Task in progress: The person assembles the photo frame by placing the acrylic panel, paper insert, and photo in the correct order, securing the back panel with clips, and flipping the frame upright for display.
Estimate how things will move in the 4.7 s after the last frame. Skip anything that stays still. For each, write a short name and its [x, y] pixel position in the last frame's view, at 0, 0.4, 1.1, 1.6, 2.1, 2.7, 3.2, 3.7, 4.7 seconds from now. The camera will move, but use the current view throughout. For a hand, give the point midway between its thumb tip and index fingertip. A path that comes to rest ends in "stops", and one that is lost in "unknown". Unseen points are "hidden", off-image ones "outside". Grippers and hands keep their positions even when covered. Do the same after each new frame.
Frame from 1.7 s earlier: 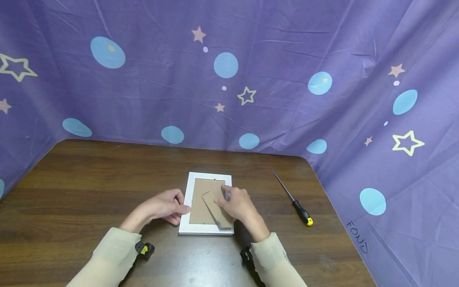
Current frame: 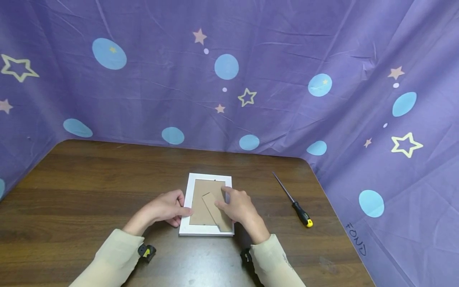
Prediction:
black and yellow screwdriver: [293, 200] [293, 200] [293, 200] [292, 201] [282, 194] [258, 182] [246, 177] [241, 171] [231, 166]
right hand: [214, 194] [214, 193] [284, 189] [293, 209] [282, 202] [257, 187] [246, 177] [240, 171] [234, 163]

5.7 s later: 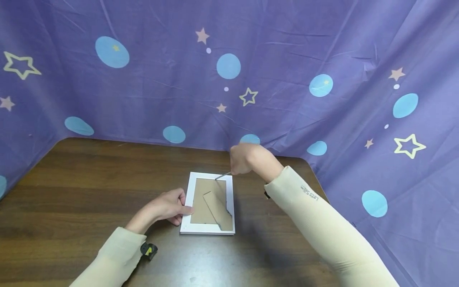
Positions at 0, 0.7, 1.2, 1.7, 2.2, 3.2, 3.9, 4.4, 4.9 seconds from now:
black and yellow screwdriver: [229, 173] [235, 163] [228, 171] [234, 174] [231, 181] [229, 191] [226, 198] [224, 202] [223, 204]
right hand: [231, 171] [235, 162] [231, 166] [230, 171] [234, 186] [230, 202] [226, 207] [223, 211] [222, 214]

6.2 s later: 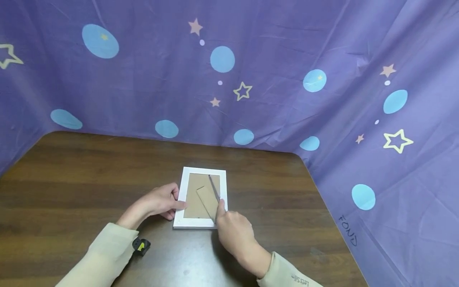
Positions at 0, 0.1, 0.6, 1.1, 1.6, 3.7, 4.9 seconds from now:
black and yellow screwdriver: [219, 199] [220, 197] [237, 180] [216, 181] [207, 179] hidden [209, 177]
right hand: [219, 208] [220, 207] [234, 184] [219, 181] [208, 178] unknown

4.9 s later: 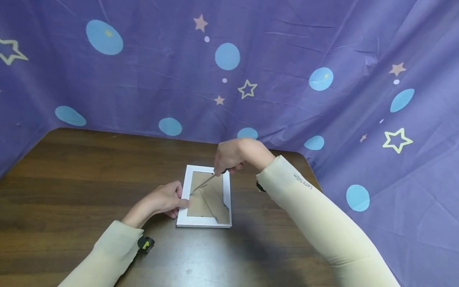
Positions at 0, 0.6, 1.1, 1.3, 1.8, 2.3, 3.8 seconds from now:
black and yellow screwdriver: [213, 176] [219, 178] [224, 183] [227, 186] [230, 189] [230, 192] [230, 199]
right hand: [213, 175] [218, 179] [224, 185] [226, 187] [229, 191] [230, 195] [229, 204]

